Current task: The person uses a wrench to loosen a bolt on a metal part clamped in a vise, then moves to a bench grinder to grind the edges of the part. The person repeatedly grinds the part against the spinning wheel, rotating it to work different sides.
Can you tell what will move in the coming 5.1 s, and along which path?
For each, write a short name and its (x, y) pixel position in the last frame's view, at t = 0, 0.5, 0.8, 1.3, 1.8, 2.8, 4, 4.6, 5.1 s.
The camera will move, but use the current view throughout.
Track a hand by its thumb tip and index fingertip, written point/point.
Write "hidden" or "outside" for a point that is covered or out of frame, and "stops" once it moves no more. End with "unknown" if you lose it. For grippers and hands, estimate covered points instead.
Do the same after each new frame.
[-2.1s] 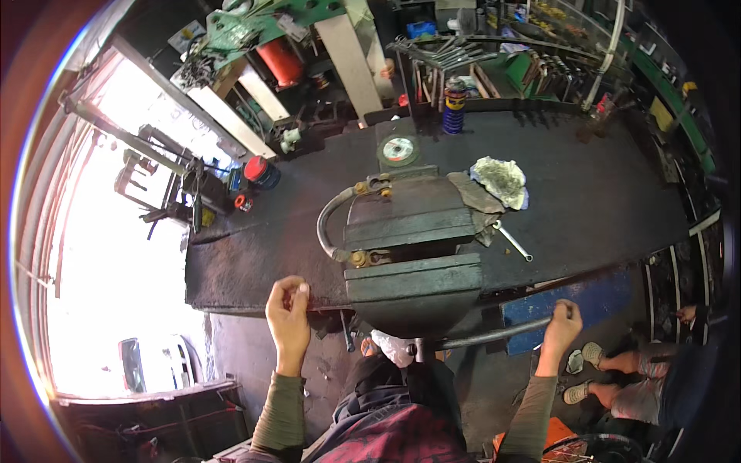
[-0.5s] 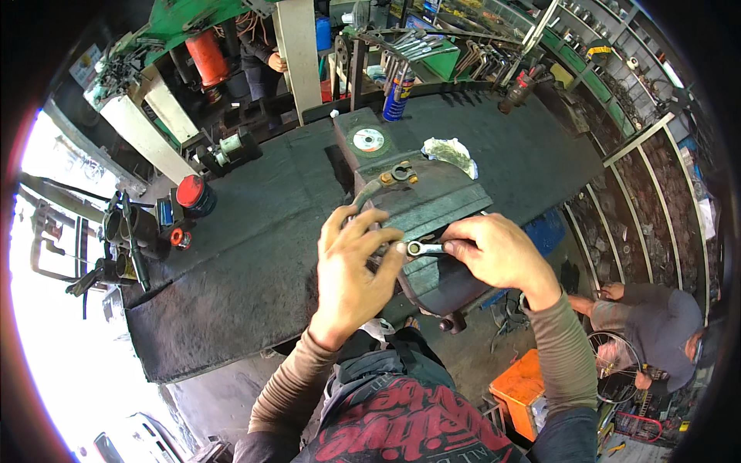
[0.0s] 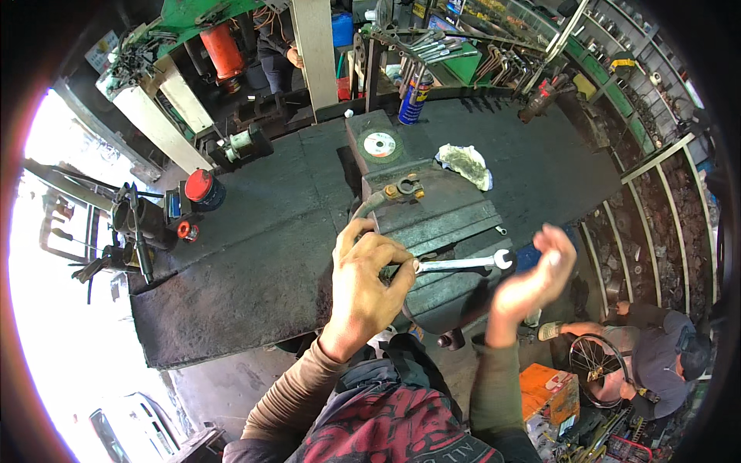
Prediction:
battery cable with metal terminals: (366, 208) (349, 217) (350, 216) (345, 223) (332, 239) (349, 231) (335, 263) (344, 234) (339, 237)
silver combination wrench: (461, 264) (458, 260) (459, 255) (452, 250) (439, 234) (401, 240) (423, 287) (408, 213) (429, 297)
left hand: (409, 265)/(404, 259) (398, 276)/(394, 276) (399, 271)/(397, 271) (397, 274)/(395, 272) (399, 282)/(398, 271) (320, 227)/(324, 213) (350, 264)/(335, 241) (358, 241)/(348, 214) (404, 274)/(402, 267)
right hand: (553, 246)/(548, 231) (561, 242)/(544, 225) (556, 223)/(540, 206) (546, 199)/(508, 201) (446, 138)/(441, 172) (365, 219)/(382, 209) (443, 330)/(429, 290) (435, 195)/(422, 192) (434, 323)/(431, 297)

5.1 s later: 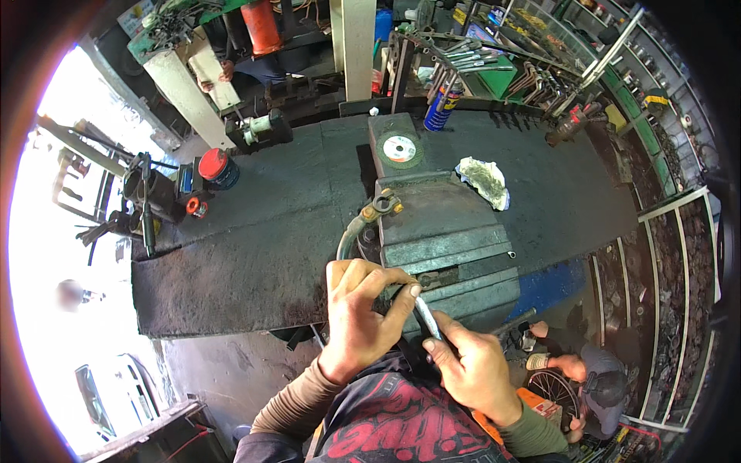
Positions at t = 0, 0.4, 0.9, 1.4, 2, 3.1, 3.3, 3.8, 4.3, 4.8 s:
battery cable with metal terminals: (348, 240) (364, 227) (355, 227) (364, 226) (362, 228) (343, 240) (364, 226) (341, 252) (333, 283) (358, 234)
silver combination wrench: (428, 319) (410, 334) (422, 244) (446, 285) (446, 328) (503, 227) (527, 233) hidden hidden hidden
left hand: (408, 290)/(407, 283) (418, 284)/(412, 273) (400, 280)/(400, 266) (404, 285)/(411, 274) (403, 287)/(412, 276) (396, 301)/(393, 278) (404, 298)/(408, 260) (391, 310)/(396, 286) (408, 321)/(400, 296) (379, 298)/(385, 276)
right hand: (429, 344)/(431, 316) (409, 345)/(403, 350) (444, 232)/(437, 224) (461, 291)/(463, 287) (439, 338)/(442, 352) (505, 227)/(503, 223) (452, 275)/(474, 269) (413, 290)/(420, 282) (417, 289)/(415, 281) (422, 287)/(413, 279)

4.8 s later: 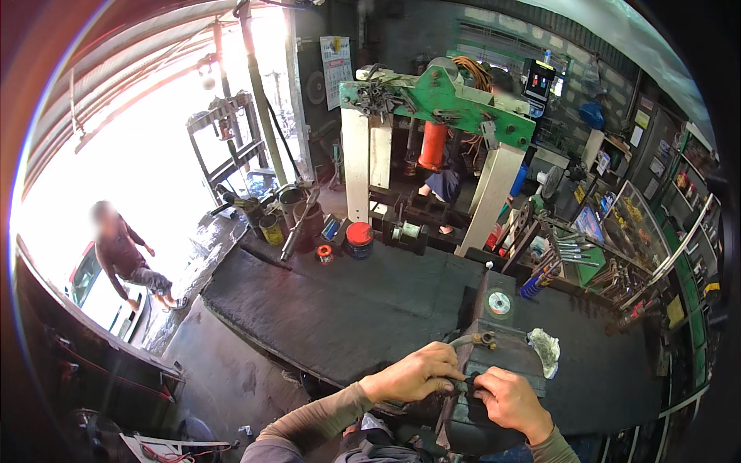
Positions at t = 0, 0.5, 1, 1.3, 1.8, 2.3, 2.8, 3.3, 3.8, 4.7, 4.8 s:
battery cable with metal terminals: (460, 344) (417, 386) (438, 354) (416, 393) (417, 376) (419, 369) (428, 360) (421, 372) (422, 369) (424, 364) (425, 363)
left hand: (449, 390)/(462, 377) (458, 424)/(460, 404) (450, 403)/(458, 387) (460, 429)/(463, 407) (442, 423)/(452, 407) (438, 414)/(449, 399) (433, 407)/(446, 394) (441, 416)/(452, 400) unknown

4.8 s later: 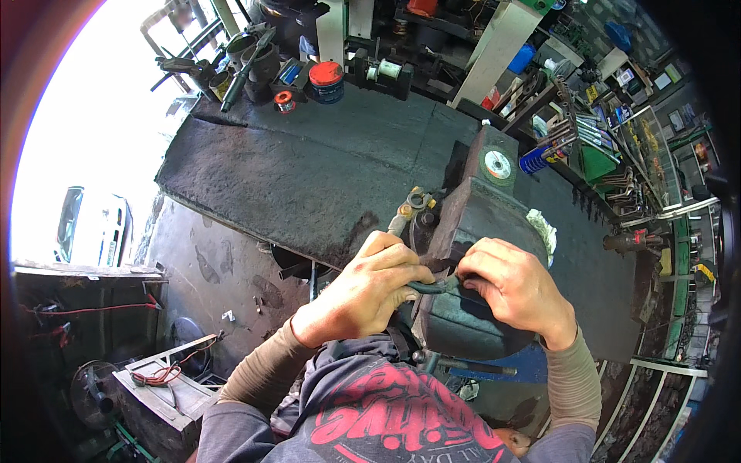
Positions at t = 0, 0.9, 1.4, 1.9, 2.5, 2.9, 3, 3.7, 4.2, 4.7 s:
battery cable with metal terminals: (396, 227) (396, 228) (340, 271) (206, 289) (116, 236) (114, 150) (116, 137) (143, 68) (178, 26) (212, 10)
rusty bolt: (456, 277) (529, 270) (465, 282) (377, 305) hidden hidden hidden hidden hidden hidden
left hand: (411, 300)/(431, 279) (409, 294)/(427, 275) (365, 311)/(368, 287) (195, 294)/(207, 272) (118, 242)/(115, 238) (115, 159)/(114, 143) (117, 146)/(117, 132) (147, 63)/(151, 65) (178, 27)/(180, 26) (212, 10)/(214, 8)
right hand: (476, 287)/(468, 273) (526, 273)/(521, 261) (486, 285)/(488, 277) (230, 311)/(231, 303) (113, 226)/(117, 230) (114, 144)/(115, 148) (114, 133)/(116, 137) (141, 63)/(142, 65) (178, 22)/(179, 24) (214, 8)/(214, 10)

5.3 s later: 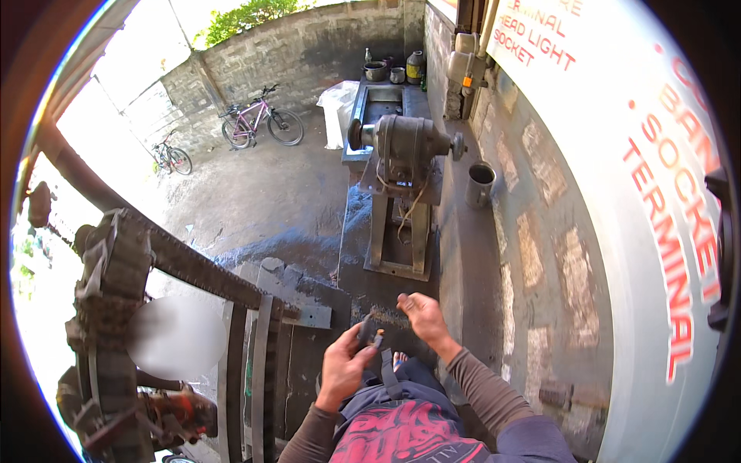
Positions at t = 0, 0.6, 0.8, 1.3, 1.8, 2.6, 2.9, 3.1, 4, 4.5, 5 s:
battery cable with metal terminals: (368, 333) (293, 201) (300, 180) (271, 151) (356, 227) (367, 292) (369, 311) (390, 309) (449, 251) (342, 188) (329, 174)
grinder power cord with plug: (411, 208) (402, 213) (458, 187) (302, 80) (388, 121) (383, 229) (396, 265) (422, 325) (458, 328) hidden hidden
left hand: (374, 349)/(368, 327) (293, 201)/(295, 202) (296, 179)/(299, 182) (274, 150)/(280, 147) (363, 236)/(368, 227) (334, 308)/(353, 319) (338, 314)/(354, 329) (388, 314)/(395, 315) (438, 249)/(440, 263) (353, 196)/(352, 202) (336, 178)/(337, 181)
right hand: (399, 300)/(401, 307) (439, 222)/(436, 229) (486, 172)/(485, 185) (319, 127)/(325, 128) (422, 209)/(430, 210) (467, 299)/(448, 302) (505, 330)/(492, 327) (518, 387)/(510, 383) (527, 404)/(521, 405) (407, 198)/(404, 208) (397, 188)/(394, 195)

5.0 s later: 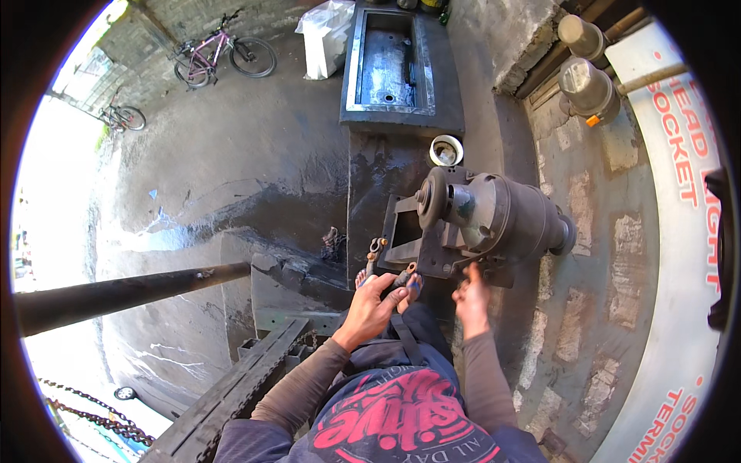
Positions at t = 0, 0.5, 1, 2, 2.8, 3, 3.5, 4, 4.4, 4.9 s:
battery cable with metal terminals: (387, 272) (410, 248) (415, 249) (412, 254) (409, 247) (413, 248) (414, 248) (414, 245) (396, 261) (406, 297)
left hand: (405, 292)/(401, 285) (426, 256)/(419, 257) (428, 255)/(424, 253) (427, 262)/(422, 260) (431, 255)/(423, 259) (430, 255)/(424, 257) (430, 258)/(422, 259) (431, 254)/(423, 255) (425, 281)/(419, 265) (396, 271)/(425, 278)
right hand: (469, 263)/(462, 270) (432, 247)/(427, 247) (434, 244)/(429, 246) (433, 252)/(428, 251) (434, 245)/(429, 245) (435, 246)/(430, 246) (433, 247)/(428, 247) (434, 243)/(429, 243) (420, 263)/(420, 261) (444, 270)/(436, 266)

